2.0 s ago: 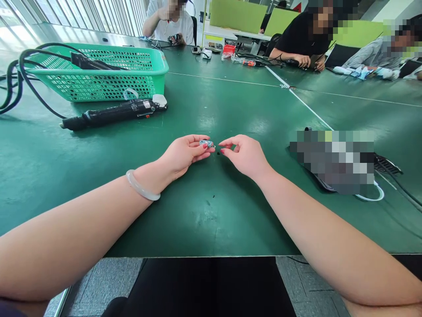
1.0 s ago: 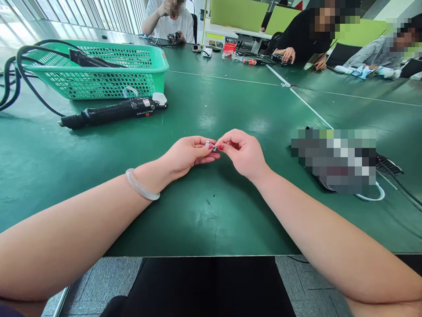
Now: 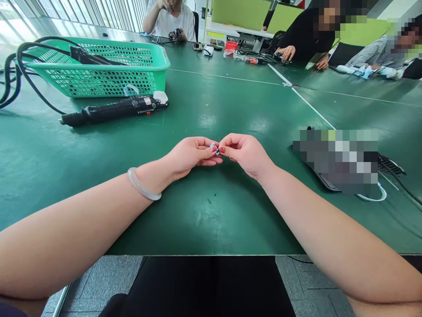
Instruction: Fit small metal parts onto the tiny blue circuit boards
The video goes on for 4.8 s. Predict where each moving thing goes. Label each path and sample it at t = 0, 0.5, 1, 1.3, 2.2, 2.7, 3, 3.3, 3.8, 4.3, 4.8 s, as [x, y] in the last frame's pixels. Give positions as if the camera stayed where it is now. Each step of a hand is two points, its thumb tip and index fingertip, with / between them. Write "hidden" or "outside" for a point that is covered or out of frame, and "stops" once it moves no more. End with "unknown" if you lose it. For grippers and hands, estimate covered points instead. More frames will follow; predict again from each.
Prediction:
tiny blue circuit board: [215, 149] [216, 151] [214, 146] [213, 145] [202, 138] [211, 145] [214, 149] [213, 147] [205, 140] stops
left hand: [219, 147]/[219, 149] [222, 151]/[218, 150] [218, 146]/[213, 146] [217, 144]/[211, 145] [205, 141]/[202, 136] [210, 152]/[211, 144] [215, 158]/[217, 149] [213, 153]/[215, 147] [205, 144]/[205, 138] [205, 144]/[208, 136] [208, 145]/[206, 137]
right hand: [215, 149]/[220, 151] [214, 152]/[218, 154] [216, 149]/[220, 151] [219, 148]/[221, 150] [210, 150]/[209, 153] [225, 139]/[221, 147] [221, 144]/[216, 153] [225, 138]/[218, 143] [216, 144]/[210, 146] [223, 141]/[216, 144] [225, 147]/[222, 152]

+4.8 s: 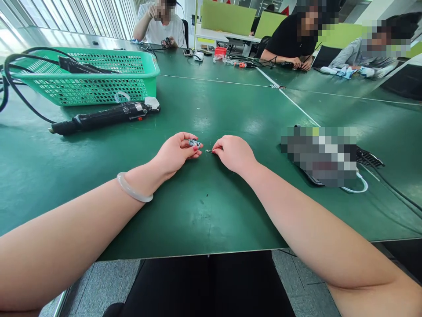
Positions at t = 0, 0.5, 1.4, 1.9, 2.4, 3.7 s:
tiny blue circuit board: [195, 144] [197, 144] [196, 144] [197, 144] [197, 143] [146, 133]
small silver metal connector: [209, 151] [203, 141] [201, 143] [201, 144] hidden hidden
left hand: [199, 148]/[196, 140] [201, 150]/[198, 142] [202, 148]/[199, 142] [203, 149]/[199, 142] [203, 149]/[198, 142] [157, 143]/[154, 139]
right hand: [216, 149]/[214, 154] [211, 138]/[207, 143] [205, 143]/[202, 147] [206, 143]/[203, 147] [205, 146]/[201, 144] [215, 140]/[215, 138]

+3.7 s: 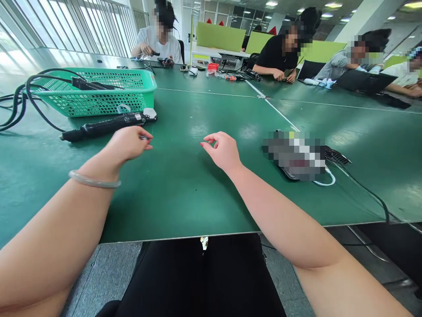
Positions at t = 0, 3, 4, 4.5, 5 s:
tiny blue circuit board: [144, 138] hidden hidden hidden [197, 143]
left hand: [154, 147]/[151, 144] [161, 152]/[160, 152] [201, 135]/[200, 136] [198, 136]/[200, 138] [196, 143]/[201, 137]
right hand: [202, 143]/[203, 142] [266, 154]/[246, 148] [197, 159]/[198, 160] [199, 158]/[199, 160] [206, 151]/[200, 151]

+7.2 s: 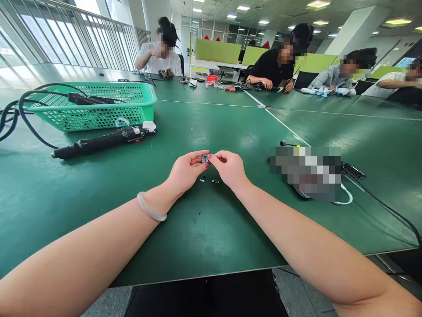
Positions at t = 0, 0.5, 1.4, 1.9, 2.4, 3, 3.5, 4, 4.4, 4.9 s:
tiny blue circuit board: [205, 158] [204, 159] [206, 160] [206, 160] [195, 157] [206, 162] [205, 160] stops
left hand: [212, 164]/[210, 153] [210, 163]/[210, 154] [211, 167]/[212, 152] [210, 165]/[210, 153] [197, 158]/[199, 153] [204, 158]/[202, 159] [205, 156]/[201, 160] [206, 156]/[200, 161] [205, 157]/[200, 159] [212, 160]/[201, 157]
right hand: [209, 156]/[211, 164] [209, 157]/[212, 167] [211, 157]/[209, 161] [211, 159]/[211, 163] [206, 175]/[205, 179] [207, 160]/[207, 161] [207, 158]/[208, 159] [209, 158]/[211, 160] [208, 161]/[209, 161] [207, 160]/[208, 155]

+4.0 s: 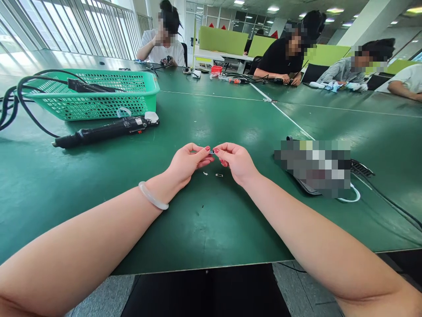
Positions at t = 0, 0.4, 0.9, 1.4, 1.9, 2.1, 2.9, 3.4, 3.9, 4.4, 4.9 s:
tiny blue circuit board: [212, 151] [210, 153] [209, 151] [198, 146] [208, 153] [211, 154] [201, 147] [208, 153] [207, 152] stops
small silver metal connector: [205, 173] [205, 173] [205, 173] [211, 163] [219, 151] [216, 151] hidden hidden hidden hidden hidden
small oval metal part: [219, 175] [219, 175] [219, 175] [219, 175] [219, 175] [219, 175] [219, 175] [218, 168] [221, 160] [226, 154] [241, 165]
left hand: [210, 148]/[203, 153] [209, 149]/[204, 151] [217, 152]/[205, 149] [202, 147]/[197, 145] [210, 157]/[206, 149] [213, 160]/[210, 151] [205, 149]/[199, 147] [210, 158]/[205, 150] [210, 155]/[205, 148] [208, 152]/[202, 146] [207, 152]/[201, 148]
right hand: [213, 150]/[215, 153] [212, 153]/[213, 154] [211, 152]/[213, 147] [205, 171]/[204, 167] [218, 150]/[218, 153] [216, 150]/[218, 152] [217, 171]/[216, 169] [219, 167]/[220, 170] [227, 157]/[219, 157] [229, 152]/[223, 149] [245, 165]/[244, 165]

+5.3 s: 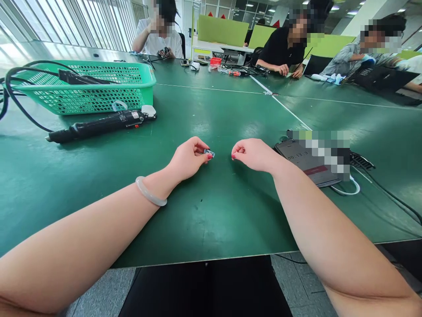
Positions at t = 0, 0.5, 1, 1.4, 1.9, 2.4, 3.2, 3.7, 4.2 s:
small oval metal part: [233, 158] [217, 157] [216, 151] [219, 148] [215, 147] hidden hidden hidden hidden
left hand: [211, 156]/[206, 151] [214, 162]/[211, 157] [216, 159]/[211, 153] [215, 153]/[209, 149] [217, 149]/[207, 147] [220, 152]/[208, 150] stops
right hand: [236, 156]/[234, 160] [222, 155]/[220, 161] [219, 149]/[216, 152] [224, 145]/[217, 144] [221, 146]/[215, 148] [217, 147]/[217, 137] [218, 149]/[216, 138] [218, 148]/[217, 136] [218, 146]/[217, 133]

